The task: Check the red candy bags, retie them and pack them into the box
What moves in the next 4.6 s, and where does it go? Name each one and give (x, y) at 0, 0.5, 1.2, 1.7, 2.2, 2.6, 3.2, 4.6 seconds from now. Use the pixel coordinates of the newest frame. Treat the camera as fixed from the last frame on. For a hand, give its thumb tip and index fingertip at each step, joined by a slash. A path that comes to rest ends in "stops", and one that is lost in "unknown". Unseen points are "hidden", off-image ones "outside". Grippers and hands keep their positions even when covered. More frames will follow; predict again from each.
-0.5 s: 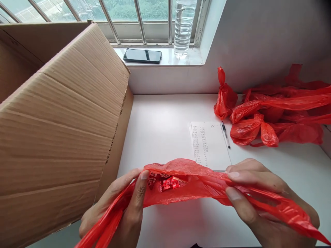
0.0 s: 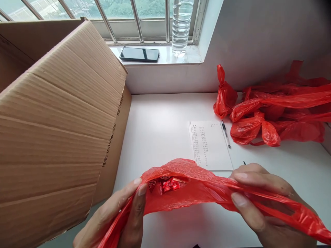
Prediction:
red plastic candy bag: (178, 186) (180, 188) (179, 177) (178, 173) (175, 174) (172, 173) (173, 171) (170, 168)
left hand: (140, 187)/(134, 184) (138, 194)/(122, 177) (115, 192)/(142, 177) (94, 191)/(125, 194) (209, 182)/(207, 188) (173, 146)/(189, 154) (184, 167)/(179, 169) (177, 172)/(180, 154)
right hand: (236, 194)/(238, 181) (242, 202)/(241, 186) (265, 209)/(243, 187) (262, 205)/(253, 188) (209, 204)/(189, 161) (202, 165)/(198, 169) (183, 171)/(179, 149) (185, 163)/(178, 158)

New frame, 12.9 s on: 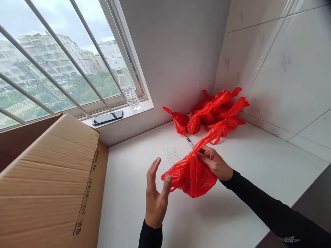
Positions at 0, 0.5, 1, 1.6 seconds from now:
red plastic candy bag: (192, 174) (168, 179) stops
left hand: (170, 176)/(162, 162) (149, 188)/(148, 181) (149, 187)/(143, 179) (150, 178)/(148, 176)
right hand: (195, 153)/(191, 156) (182, 167)/(180, 159) (185, 163)/(186, 160) (188, 172)/(186, 164)

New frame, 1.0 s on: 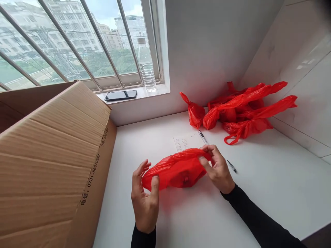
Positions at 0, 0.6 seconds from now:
left hand: (158, 172)/(151, 162) (163, 163)/(160, 160)
right hand: (199, 155)/(201, 152) (209, 166)/(215, 157)

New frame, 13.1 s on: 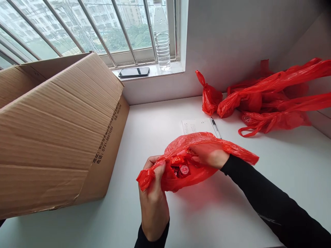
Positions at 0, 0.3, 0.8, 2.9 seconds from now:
red plastic candy bag: (185, 164) (185, 164) (185, 163) (170, 124)
left hand: (163, 160)/(167, 166) (163, 160)/(167, 165) (162, 160)/(167, 166) (122, 121)/(145, 118)
right hand: (191, 156)/(191, 158) (191, 157)/(190, 158) (189, 148)/(190, 153) (202, 136)/(195, 131)

